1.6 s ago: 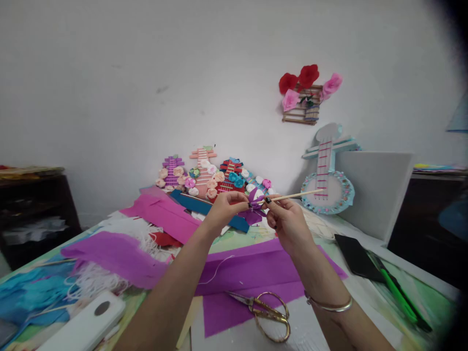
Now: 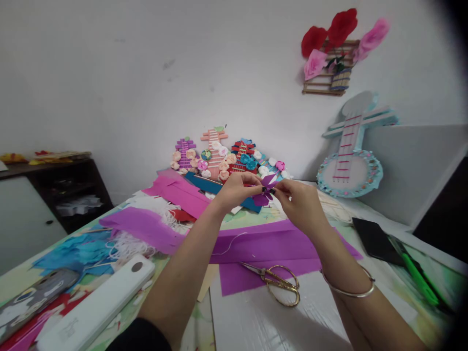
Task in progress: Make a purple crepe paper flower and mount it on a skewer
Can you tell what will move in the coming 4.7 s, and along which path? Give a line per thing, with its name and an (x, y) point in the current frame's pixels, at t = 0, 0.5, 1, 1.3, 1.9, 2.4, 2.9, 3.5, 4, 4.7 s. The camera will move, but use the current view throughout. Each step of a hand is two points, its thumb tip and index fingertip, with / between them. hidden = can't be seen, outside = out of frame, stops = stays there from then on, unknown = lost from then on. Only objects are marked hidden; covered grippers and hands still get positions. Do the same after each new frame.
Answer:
purple crepe paper flower: (265, 190) (267, 191) (269, 194) (275, 201) (277, 202) (278, 201) (274, 199) (276, 195) (271, 194) (272, 201)
wooden skewer: hidden hidden (306, 178) (304, 182) (307, 180) (310, 179) (296, 181) hidden hidden hidden
left hand: (267, 190)/(263, 192) (266, 191)/(265, 193) (267, 192)/(263, 194) (274, 199)/(270, 201) (276, 202)/(271, 203) (276, 207)/(271, 202) (272, 208)/(276, 203) (275, 193)/(272, 188) (269, 192)/(268, 185) (271, 196)/(269, 183)
right hand: (275, 191)/(273, 195) (277, 190)/(275, 195) (291, 181)/(288, 183) (280, 191)/(276, 185) (282, 189)/(284, 192) (280, 186)/(285, 190) (282, 189)/(288, 194) (279, 180)/(284, 186) (272, 192)/(277, 178) (277, 198)/(276, 183)

